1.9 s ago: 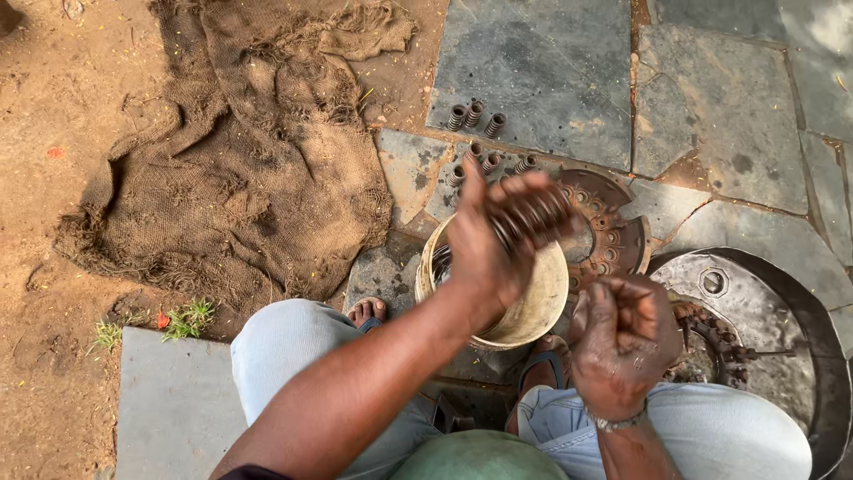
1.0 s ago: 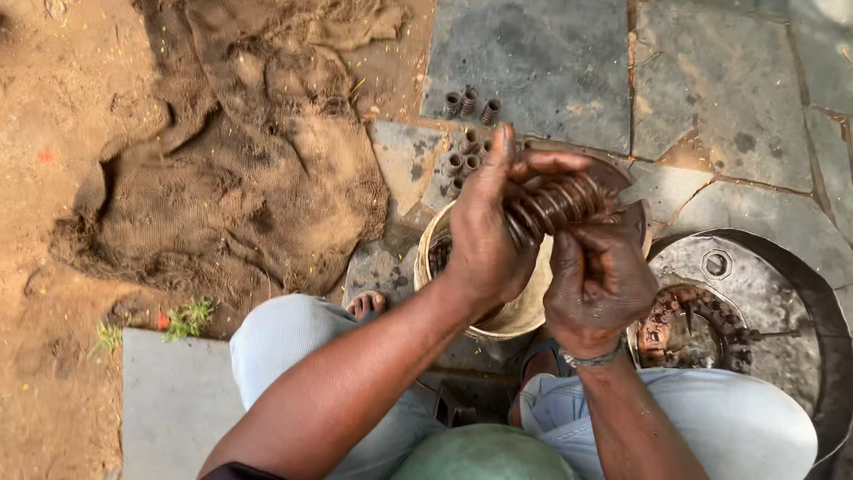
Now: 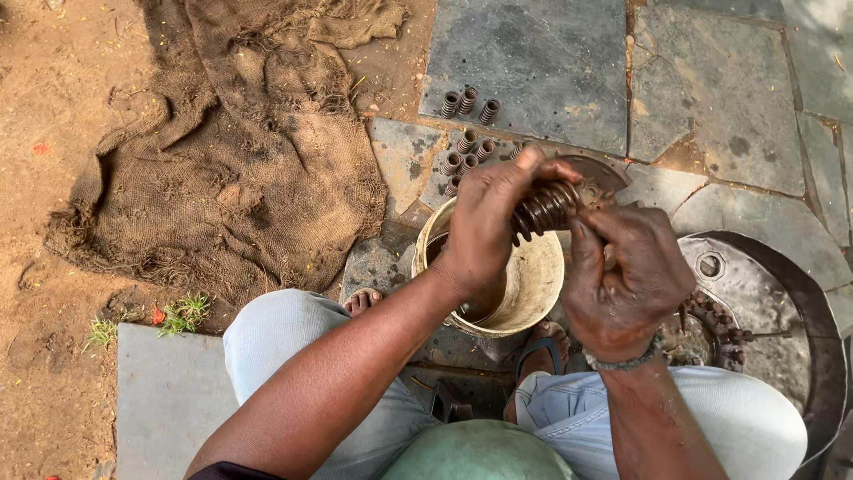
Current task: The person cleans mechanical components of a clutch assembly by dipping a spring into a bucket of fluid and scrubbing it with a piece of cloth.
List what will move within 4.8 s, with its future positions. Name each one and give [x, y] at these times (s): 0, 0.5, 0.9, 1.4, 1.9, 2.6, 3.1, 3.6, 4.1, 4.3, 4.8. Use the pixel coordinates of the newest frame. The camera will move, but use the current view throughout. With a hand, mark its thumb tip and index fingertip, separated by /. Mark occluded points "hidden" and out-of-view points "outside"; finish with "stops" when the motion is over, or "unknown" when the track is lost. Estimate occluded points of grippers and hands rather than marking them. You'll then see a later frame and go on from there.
dark metal coil spring: [541, 209] [527, 191] [515, 197] [517, 200] [524, 203] [533, 206] [520, 208] [526, 216] [528, 209] [536, 229] [522, 209]
left hand: [529, 151]/[571, 182] [473, 135]/[535, 150] [476, 133]/[533, 155] [480, 138]/[542, 159] [536, 164]/[576, 173] [472, 145]/[537, 163] [461, 146]/[523, 162] [468, 151]/[547, 167] [496, 139]/[559, 168] [510, 162]/[556, 193] [472, 142]/[537, 162]
right hand: [579, 213]/[584, 213] [580, 216]/[596, 220] [568, 205]/[573, 211] [561, 208]/[566, 213] [573, 193]/[566, 188] [556, 210]/[565, 208] [550, 208]/[554, 208] [583, 217]/[593, 212] [577, 220]/[585, 216] [572, 209]/[578, 210] [559, 216]/[565, 214]

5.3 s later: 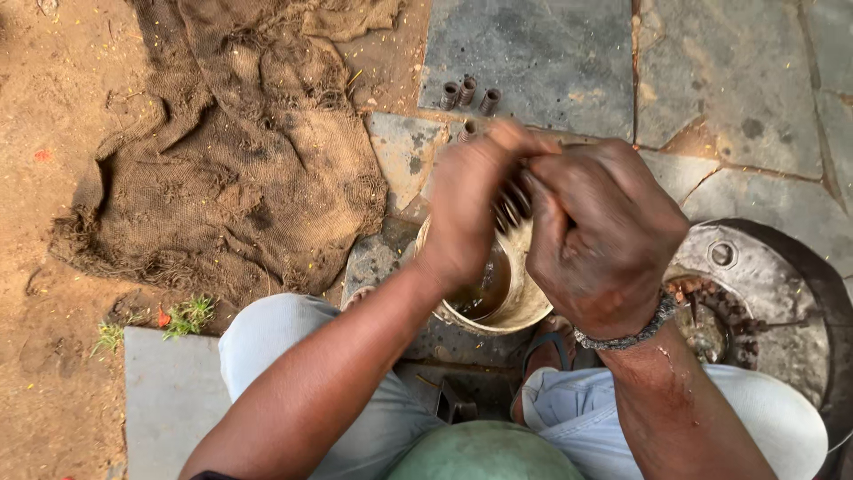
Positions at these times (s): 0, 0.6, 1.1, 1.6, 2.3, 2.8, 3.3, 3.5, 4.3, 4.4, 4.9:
dark metal coil spring: [513, 203] [501, 179] [497, 181] [494, 165] [523, 188] [522, 204] [522, 211] [491, 160] [502, 166] [496, 170] [524, 197]
left hand: [497, 133]/[545, 157] [414, 100]/[517, 126] [415, 108]/[511, 135] [402, 99]/[505, 119] [471, 121]/[542, 140] [506, 146]/[547, 175] [493, 165]/[520, 97] [416, 118]/[489, 102] [426, 127]/[508, 126] [432, 123]/[512, 124] [478, 129]/[547, 154]
right hand: [541, 156]/[545, 158] [538, 184]/[551, 181] [528, 185]/[535, 188] [538, 190]/[548, 192] [562, 161]/[573, 161] [552, 172]/[551, 164] [546, 177]/[542, 174] [529, 231]/[532, 229] [543, 183]/[549, 187] [538, 178]/[544, 182] [534, 203]/[547, 204]

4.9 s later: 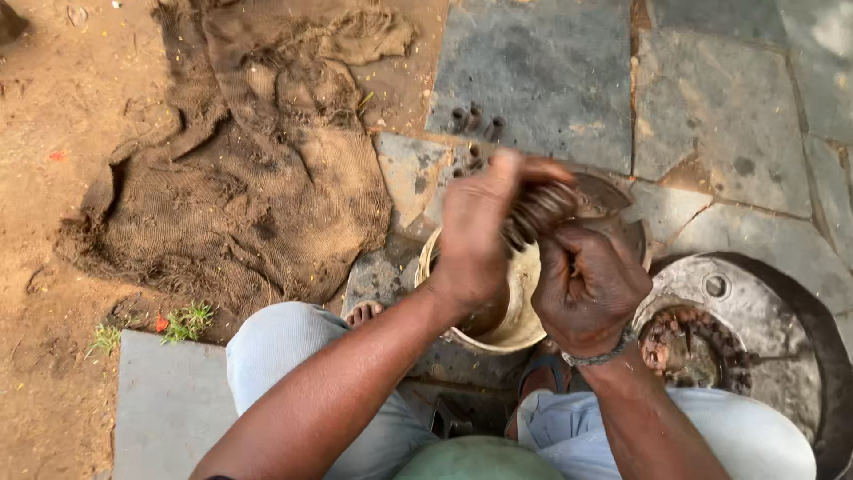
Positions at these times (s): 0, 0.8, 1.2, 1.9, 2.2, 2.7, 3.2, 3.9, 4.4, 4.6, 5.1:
dark metal coil spring: [537, 213] [537, 219] [517, 196] [539, 237] [506, 177] [523, 191] [550, 224] [525, 200] [518, 225] [513, 203] [523, 204]
small thin scraper: hidden hidden hidden hidden [520, 246] [533, 226] hidden hidden hidden [530, 215] hidden
left hand: [496, 148]/[558, 173] [517, 156]/[568, 176] [447, 143]/[529, 160] [512, 157]/[555, 195] [445, 129]/[511, 150] [447, 130]/[517, 158] [540, 169]/[566, 180] [468, 129]/[545, 156] [499, 150]/[543, 208] [460, 151]/[522, 176] [453, 141]/[551, 160]
right hand: [545, 220]/[558, 220] [558, 161]/[561, 168] [545, 220]/[554, 221] [562, 192]/[565, 189] [537, 245]/[538, 243] [546, 231]/[547, 232] [567, 190]/[573, 190] [539, 219]/[553, 224] [542, 178]/[546, 179] [537, 210]/[543, 210] [569, 212]/[581, 208]

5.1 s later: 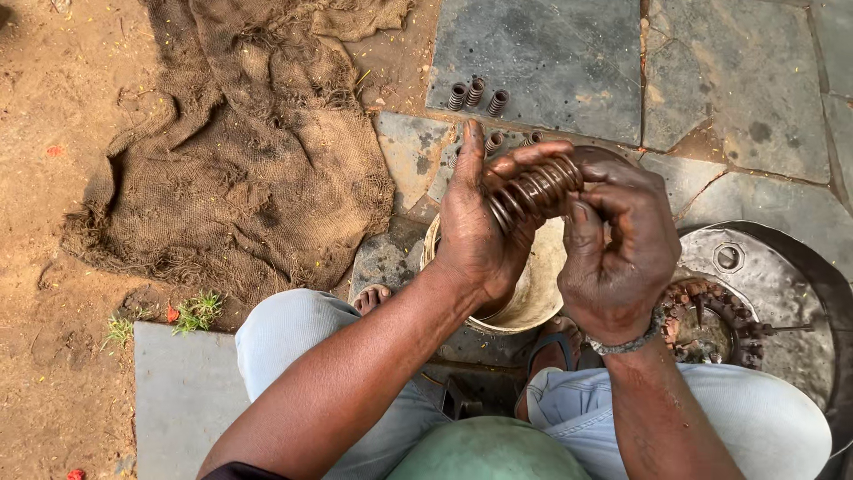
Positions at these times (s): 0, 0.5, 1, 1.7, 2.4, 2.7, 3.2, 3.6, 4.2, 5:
dark metal coil spring: [534, 192] [543, 203] [532, 194] [519, 183] [545, 217] [534, 204] [514, 178] [525, 214] [548, 192] [523, 193]
small thin scraper: hidden hidden hidden [542, 232] [550, 213] [554, 204] [543, 232] [555, 217] [581, 185] [593, 215]
left hand: [464, 125]/[565, 147] [531, 143]/[585, 160] [539, 148]/[576, 193] [450, 127]/[537, 146] [515, 139]/[579, 174] [469, 141]/[553, 169] [452, 127]/[529, 150] [485, 133]/[564, 168] [510, 137]/[572, 134] [461, 114]/[555, 145]
right hand: [583, 201]/[595, 197] [585, 177]/[593, 180] [568, 183]/[571, 188] [548, 233]/[553, 237] [578, 193]/[578, 187] [563, 207]/[567, 204] [558, 236]/[558, 230] [559, 197]/[554, 189] [587, 188]/[605, 190] [586, 219]/[598, 222]

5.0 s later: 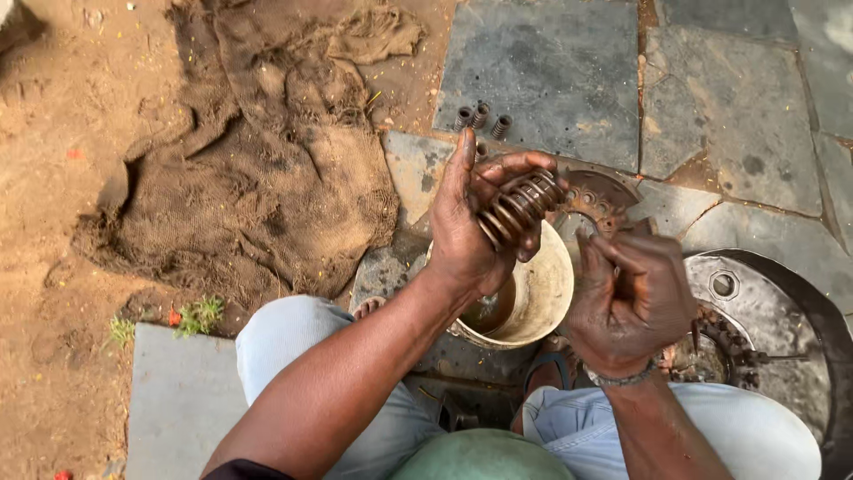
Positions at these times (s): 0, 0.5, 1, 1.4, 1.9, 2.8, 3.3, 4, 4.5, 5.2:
dark metal coil spring: [520, 209] [510, 208] [516, 222] [519, 225] [528, 228] [542, 272] [514, 222] [518, 235] [517, 228] [523, 234]
small thin scraper: [585, 229] [555, 246] [539, 257] [551, 235] [565, 200] [556, 196] [551, 194] hidden hidden hidden
left hand: [461, 137]/[549, 165] [451, 138]/[538, 167] [468, 168]/[537, 192] [465, 155]/[545, 182] [476, 158]/[551, 190] [518, 183]/[559, 213] [468, 158]/[540, 180] [480, 163]/[540, 184] [488, 166]/[541, 191] [483, 158]/[548, 191]
right hand: [579, 234]/[590, 236] [558, 244]/[562, 242] [560, 258]/[563, 258] [555, 241]/[562, 243] [581, 219]/[587, 223] [579, 237]/[585, 241] [574, 214]/[579, 213] [571, 207]/[577, 206] [574, 209]/[578, 207] [551, 259]/[554, 257]

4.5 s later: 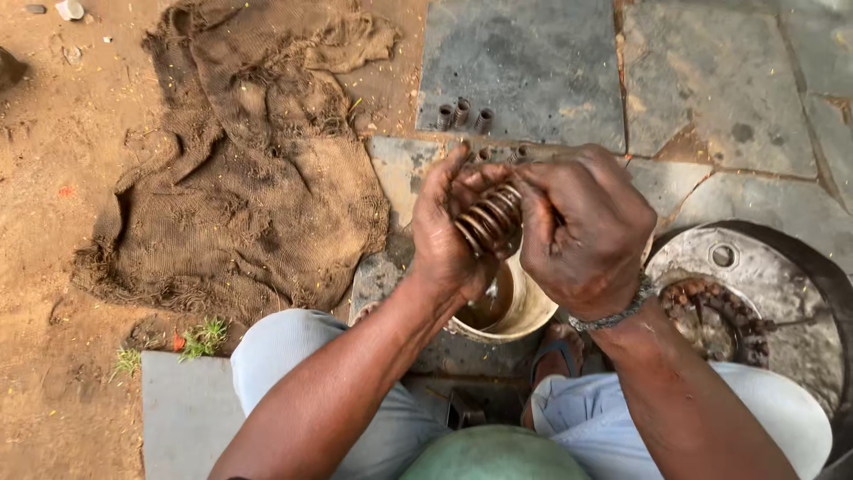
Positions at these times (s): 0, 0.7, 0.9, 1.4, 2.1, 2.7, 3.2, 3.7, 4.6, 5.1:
dark metal coil spring: [489, 219] [491, 223] [480, 208] [507, 218] [519, 224] [496, 202] [528, 206] [525, 213] [499, 203] [506, 232]
small thin scraper: hidden hidden [536, 236] [544, 199] [534, 235] [511, 242] hidden hidden hidden hidden
left hand: [452, 160]/[508, 179] [441, 152]/[511, 178] [418, 136]/[504, 161] [448, 153]/[532, 168] [493, 181]/[537, 186] [453, 183]/[514, 147] [491, 216]/[508, 118] [509, 234]/[511, 134] [428, 146]/[520, 161] [466, 168]/[525, 203]
right hand: [537, 193]/[539, 190] [522, 245]/[523, 244] [545, 249]/[552, 246] [548, 206]/[553, 195] [545, 231]/[544, 232] [540, 251]/[534, 247] [544, 233]/[538, 233] [535, 234]/[533, 229] [531, 221]/[531, 216] [534, 195]/[539, 198]

